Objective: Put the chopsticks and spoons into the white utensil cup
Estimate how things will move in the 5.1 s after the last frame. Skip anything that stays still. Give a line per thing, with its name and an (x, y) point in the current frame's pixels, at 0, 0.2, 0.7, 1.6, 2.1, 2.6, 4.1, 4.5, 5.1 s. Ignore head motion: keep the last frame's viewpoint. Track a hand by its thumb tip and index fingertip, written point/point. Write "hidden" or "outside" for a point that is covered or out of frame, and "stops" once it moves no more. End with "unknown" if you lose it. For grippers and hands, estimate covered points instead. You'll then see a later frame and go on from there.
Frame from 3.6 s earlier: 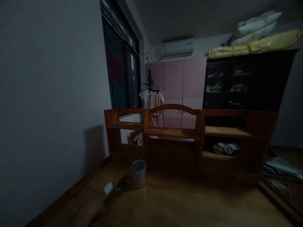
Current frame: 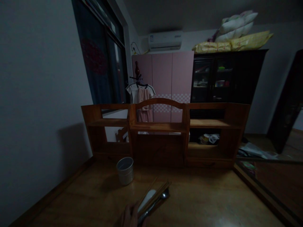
white utensil cup: (125, 172) (125, 172) (126, 171) (190, 187) (185, 184) (186, 191) stops
pair of wooden chopsticks: hidden hidden hidden hidden hidden hidden (143, 185) (136, 186) (164, 194)

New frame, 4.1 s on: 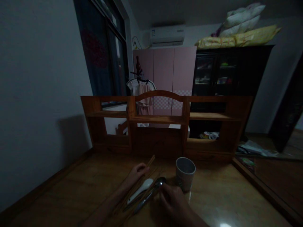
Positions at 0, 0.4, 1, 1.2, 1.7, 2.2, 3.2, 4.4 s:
pair of wooden chopsticks: (141, 173) (134, 173) (161, 179) (161, 177) (164, 175) (164, 177) (164, 178) (154, 192)
left hand: (150, 168)/(148, 170) (141, 157)/(143, 157) (163, 175)/(168, 175) (166, 181)/(170, 185) (167, 184)/(171, 191) (167, 185)/(170, 192) (167, 185)/(171, 192) (144, 181)/(140, 182)
right hand: (162, 194)/(161, 198) (162, 192)/(161, 195) (159, 169)/(162, 168) (160, 167)/(162, 168) (163, 167)/(163, 167) (163, 169)/(163, 170) (163, 170)/(164, 170) (163, 161)/(165, 154)

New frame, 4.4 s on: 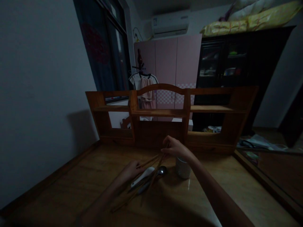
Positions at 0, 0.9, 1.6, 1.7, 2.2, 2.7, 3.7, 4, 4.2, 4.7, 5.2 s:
pair of wooden chopsticks: (154, 177) (148, 156) (163, 168) (165, 168) (168, 169) (168, 166) (170, 156) (200, 129) (198, 136) (183, 145) (182, 145)
left hand: (146, 168)/(143, 169) (151, 161)/(154, 159) (168, 176)/(171, 175) (170, 179)/(173, 177) (172, 184)/(174, 181) (170, 177)/(172, 182) (170, 177)/(171, 180) (170, 178)/(171, 180) (170, 179)/(171, 180) (171, 178)/(170, 184) (171, 179)/(171, 183)
right hand: (163, 151)/(165, 144) (156, 152)/(157, 157) (161, 156)/(164, 158) (164, 158)/(165, 159) (166, 158)/(167, 159) (165, 155)/(166, 158) (171, 151)/(170, 152) (203, 126)/(202, 126) (198, 131)/(198, 132) (182, 145)/(184, 147) (180, 143)/(183, 146)

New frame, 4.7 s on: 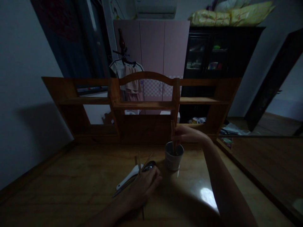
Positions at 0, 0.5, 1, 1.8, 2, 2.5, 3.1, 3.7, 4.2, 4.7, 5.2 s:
pair of wooden chopsticks: (140, 168) (140, 168) (140, 168) (140, 168) (137, 192) (134, 180) (136, 151) (166, 161) (153, 159) (156, 158) (160, 157)
left hand: (161, 176)/(160, 181) (161, 177)/(161, 180) (161, 179)/(161, 180) (140, 155)/(138, 154) (146, 161)/(140, 156) (147, 161)/(147, 160) (141, 148)/(143, 144) (156, 157)/(159, 149) (156, 165)/(159, 167) (161, 171)/(163, 170) (164, 175)/(167, 175)
right hand: (172, 140)/(174, 141) (169, 138)/(173, 140) (170, 138)/(173, 139) (179, 128)/(183, 137) (184, 124)/(186, 133) (185, 122)/(186, 130) (194, 117)/(196, 127) (157, 150)/(154, 148) (153, 142)/(155, 144) (156, 141)/(159, 142) (161, 146)/(162, 147)

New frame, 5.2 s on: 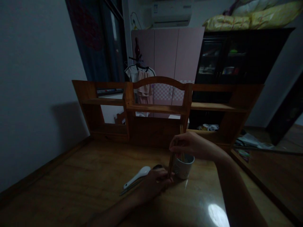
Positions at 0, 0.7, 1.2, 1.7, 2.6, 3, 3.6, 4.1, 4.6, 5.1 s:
pair of wooden chopsticks: (171, 161) (170, 160) (169, 158) (177, 152) (191, 144) stops
left hand: (172, 181)/(175, 181) (172, 179)/(176, 177) (172, 179)/(174, 175) (168, 172)/(172, 180) stops

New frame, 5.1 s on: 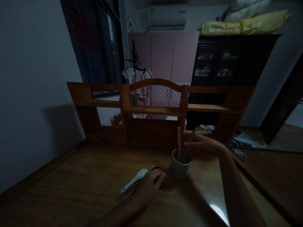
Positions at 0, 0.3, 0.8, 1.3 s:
left hand: (165, 173)/(167, 183) (164, 172)/(167, 181) (156, 177)/(155, 166) (156, 176)/(153, 169)
right hand: (186, 144)/(190, 151) (189, 143)/(194, 150) (216, 114)/(210, 119) (219, 113)/(211, 118)

